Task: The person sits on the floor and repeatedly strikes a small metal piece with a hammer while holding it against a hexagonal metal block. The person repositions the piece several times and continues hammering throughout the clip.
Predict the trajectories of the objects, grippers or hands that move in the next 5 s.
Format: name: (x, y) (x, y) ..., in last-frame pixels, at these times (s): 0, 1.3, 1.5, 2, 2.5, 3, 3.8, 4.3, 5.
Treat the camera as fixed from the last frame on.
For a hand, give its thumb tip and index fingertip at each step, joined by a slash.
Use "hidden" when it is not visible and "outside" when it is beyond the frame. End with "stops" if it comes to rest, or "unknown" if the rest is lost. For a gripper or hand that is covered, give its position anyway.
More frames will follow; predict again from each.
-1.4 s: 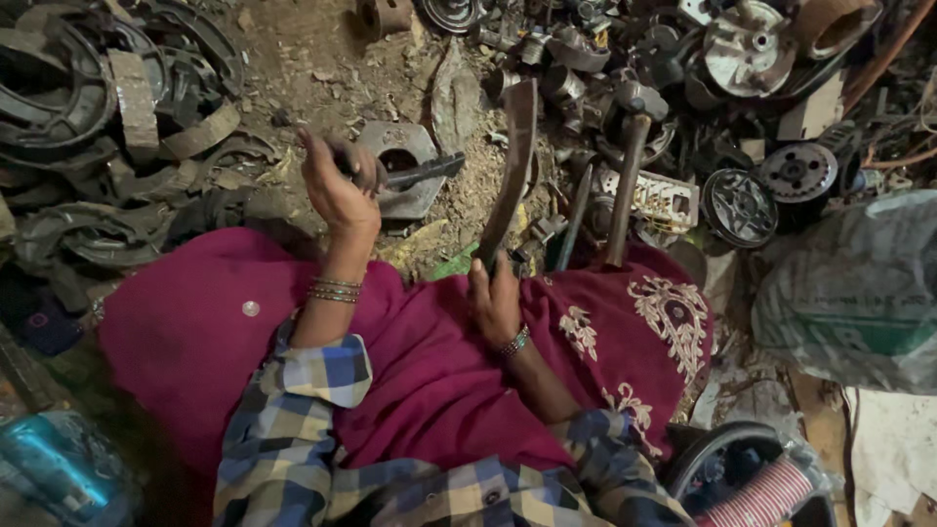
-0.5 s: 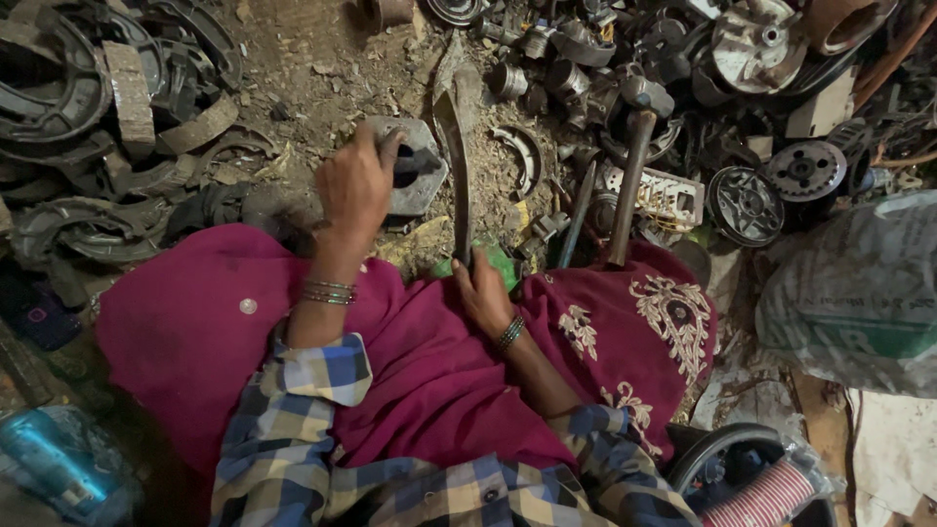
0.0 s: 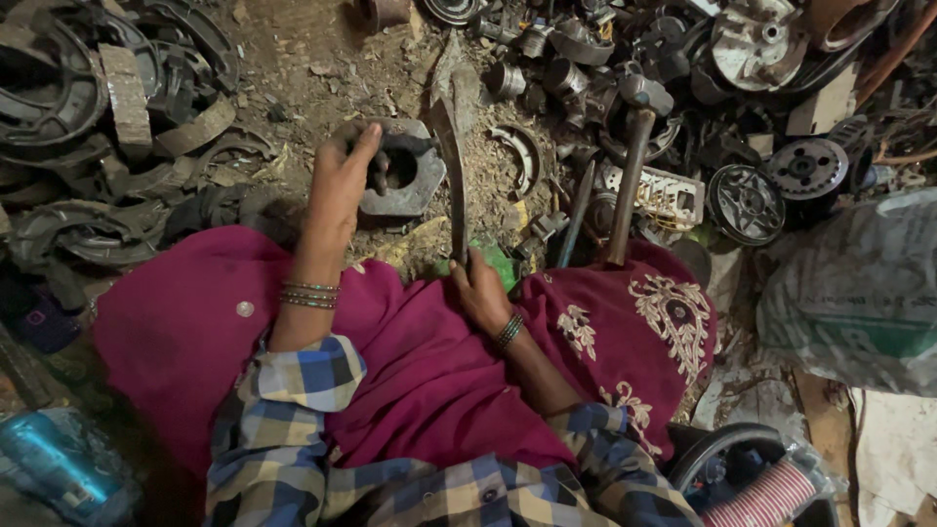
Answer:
long curved metal blade: (457, 184) (547, 144) (439, 176) (434, 166) (435, 165) (438, 169) (465, 156) (524, 163) (433, 153)
small dark metal piece with flared end: (375, 158) (381, 130) (390, 130) (387, 135) (387, 134) (393, 135) (386, 132) (393, 124) (380, 129)
left hand: (375, 129)/(387, 136) (378, 109)/(359, 122) (389, 114)/(373, 121) (387, 124)/(372, 134) (392, 124)/(366, 135) (405, 139)/(378, 125) (394, 123)/(366, 135) (393, 108)/(372, 120) (379, 122)/(354, 125)
right hand: (454, 263)/(462, 257) (475, 253)/(477, 239) (451, 246)/(459, 243) (450, 258)/(456, 241) (456, 241)/(468, 233) (459, 246)/(470, 226) (460, 251)/(470, 237) (474, 242)/(493, 227) (452, 251)/(471, 230)

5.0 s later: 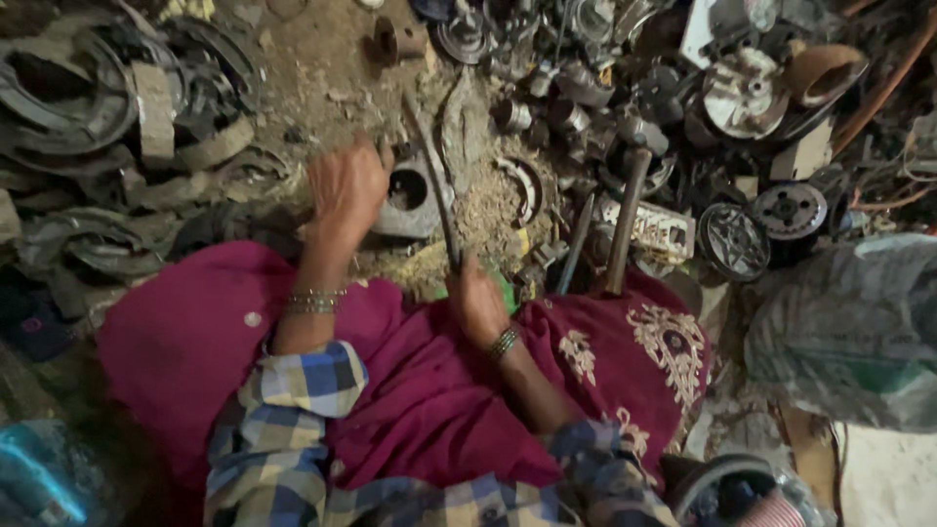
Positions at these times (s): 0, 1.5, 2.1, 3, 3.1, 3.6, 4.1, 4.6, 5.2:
long curved metal blade: (436, 179) (488, 160) (552, 145) (478, 160) (511, 171) (509, 168) (487, 183) (506, 170) (421, 177)
left hand: (388, 147)/(362, 149) (375, 137)/(360, 155) (364, 131)/(349, 157) (355, 129)/(342, 162) (359, 138)/(347, 171) (354, 135)/(348, 175) (350, 136)/(344, 171) (353, 137)/(344, 173) (353, 140)/(337, 167)
right hand: (450, 275)/(469, 255) (476, 264)/(497, 251) (490, 262)/(500, 252) (467, 268)/(483, 256) (467, 269)/(481, 256) (465, 267)/(486, 251) (456, 263)/(473, 246) (470, 263)/(482, 251) (444, 264)/(453, 252)

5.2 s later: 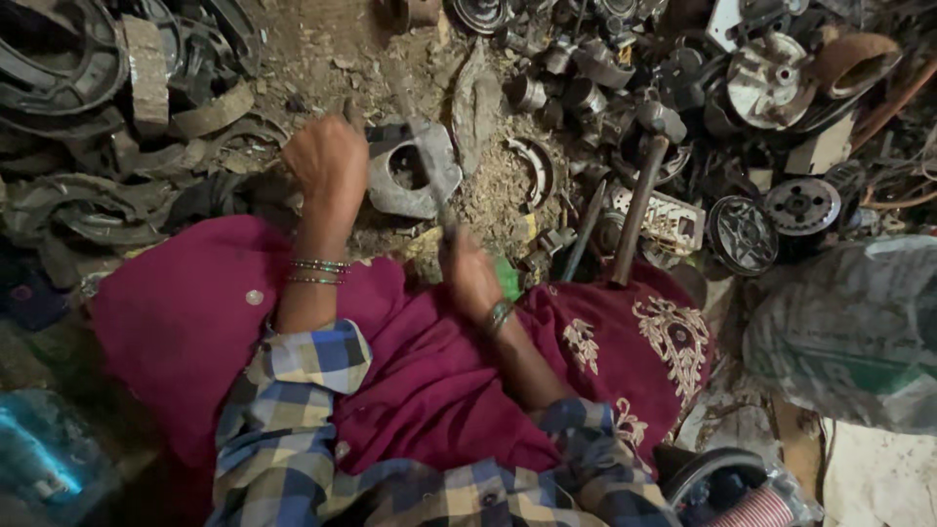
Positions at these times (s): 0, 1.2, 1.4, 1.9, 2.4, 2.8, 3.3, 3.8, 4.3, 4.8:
long curved metal blade: (426, 154) (493, 126) (442, 149) (435, 153) (422, 148) (498, 141) (461, 121) (447, 126) (467, 130) (448, 126)
right hand: (445, 245)/(456, 232) (473, 245)/(485, 229) (451, 245)/(457, 239) (447, 239)/(458, 232) (446, 240)/(455, 234) (458, 232)/(472, 225) (451, 224)/(465, 213) (446, 226)/(463, 211) (450, 221)/(467, 215) (451, 224)/(465, 208)

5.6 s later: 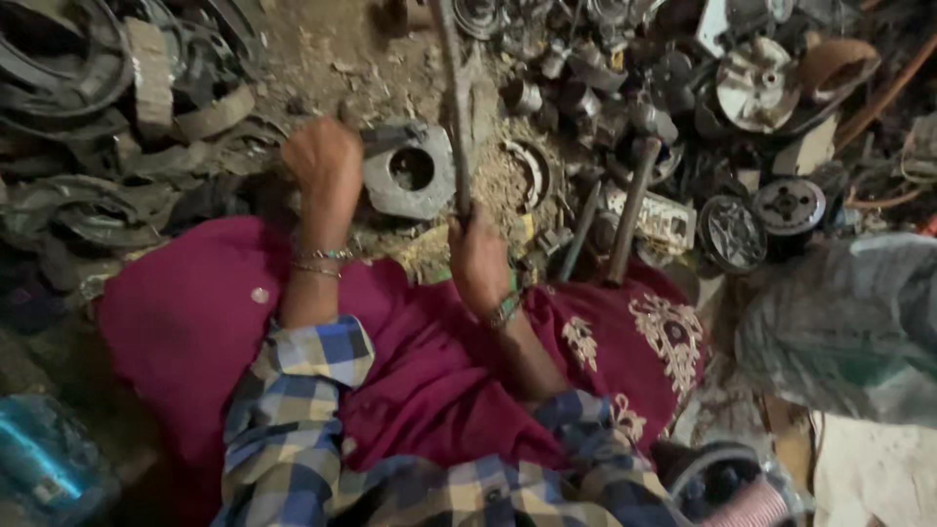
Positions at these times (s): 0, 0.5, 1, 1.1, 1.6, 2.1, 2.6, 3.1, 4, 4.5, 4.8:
long curved metal blade: (458, 114) (468, 159) (482, 199) (481, 207) stops
small dark metal piece with flared end: (373, 139) (376, 133) (444, 146) (460, 177) (475, 167) (448, 180) (440, 184) (454, 189) (463, 182) (462, 184) (448, 192)
left hand: (350, 111)/(341, 139) (346, 104)/(335, 126) (396, 140)/(392, 134) (421, 161)/(420, 193) (433, 168)/(420, 153) (457, 179)/(452, 167) (426, 160)/(420, 176) (413, 154)/(407, 156) (452, 186)/(457, 204) (452, 189)/(456, 205) (438, 181)/(441, 197)
right hand: (455, 229)/(471, 214) (461, 234)/(475, 230) (463, 221)/(460, 204) (468, 224)/(460, 200) (450, 189)/(452, 190) (438, 226)/(444, 203) (436, 226)/(430, 208) (466, 215)/(439, 227) (476, 204)/(453, 221) (476, 207)/(454, 227) (461, 210)/(438, 221)

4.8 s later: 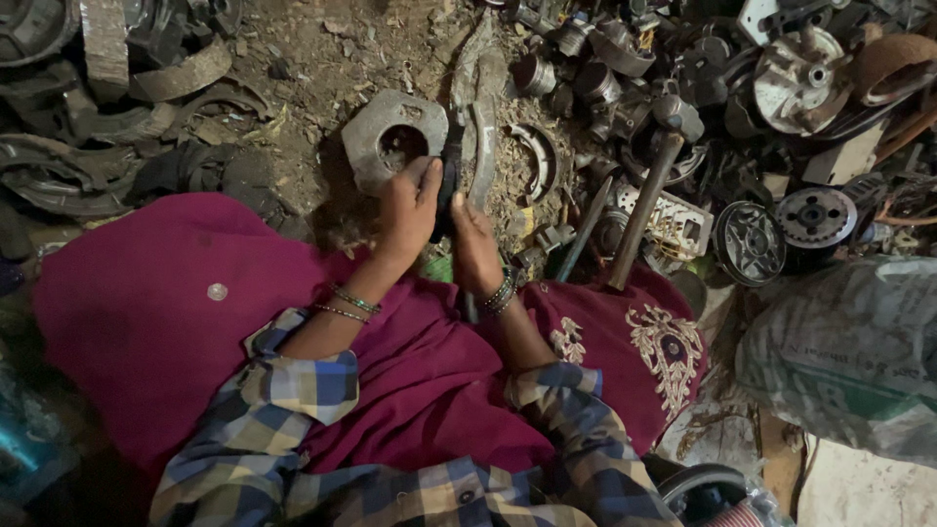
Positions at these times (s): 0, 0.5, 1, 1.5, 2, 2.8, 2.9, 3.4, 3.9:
long curved metal blade: (477, 193) (477, 193) (477, 193) (477, 193) (479, 173) (487, 141) (468, 134) (493, 103) (471, 116)
small dark metal piece with flared end: (448, 173) (466, 178) (478, 197) (464, 199) (422, 162) (427, 166) stops
left hand: (438, 161)/(440, 178) (454, 191)/(452, 176) (466, 200)/(456, 197) (450, 237)/(440, 220) (417, 180)/(409, 162) (424, 201)/(421, 192) stops
right hand: (461, 194)/(436, 203) (500, 179)/(495, 152) (516, 181)/(499, 157) (501, 181)/(497, 156) (451, 251)/(478, 243) (464, 227)/(481, 215) (463, 227)/(479, 215) (475, 222)/(489, 205) (469, 210)/(476, 204)

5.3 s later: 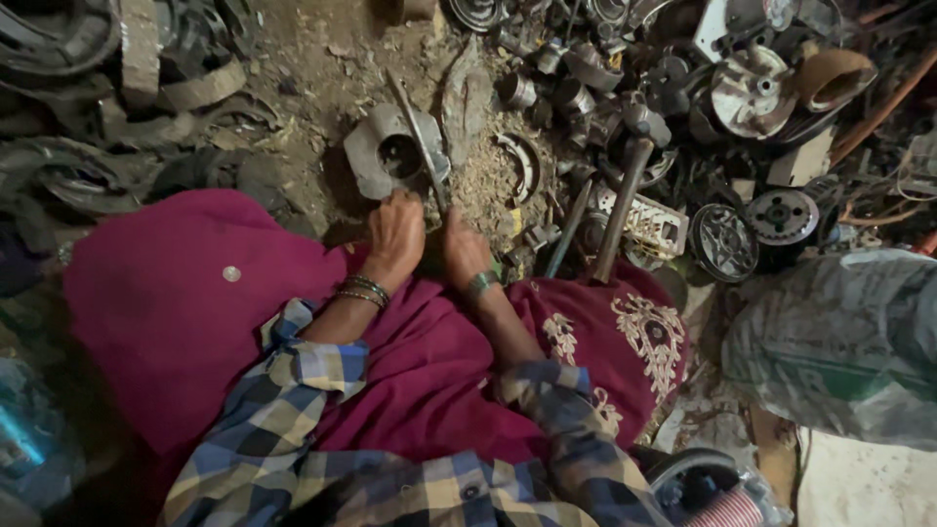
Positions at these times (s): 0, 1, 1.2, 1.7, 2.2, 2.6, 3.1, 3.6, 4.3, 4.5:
long curved metal blade: (420, 146) (432, 122) (453, 107) (419, 137) (420, 134) (420, 136) (481, 161) (475, 200) stops
small dark metal piece with flared end: (416, 183) (421, 183) (422, 185) (418, 185) (418, 183) (417, 183) (424, 182) (454, 205) (469, 211) (470, 211)
left hand: (410, 211)/(415, 210) (410, 216)/(416, 209) (410, 221)/(414, 212) (413, 219)/(416, 207) (413, 214)/(416, 206) (411, 214)/(414, 205) (429, 201)/(415, 190) (445, 230)/(438, 221) (464, 238)/(456, 228) (463, 237)/(454, 226)
right hand: (445, 222)/(453, 205) (451, 218)/(459, 207) (455, 217)/(461, 209) (445, 206)/(454, 189) (442, 210)/(448, 195) (442, 214)/(447, 205) (467, 225)/(482, 224) (459, 216)/(462, 209) (483, 209)/(482, 210) (490, 210)/(481, 218)

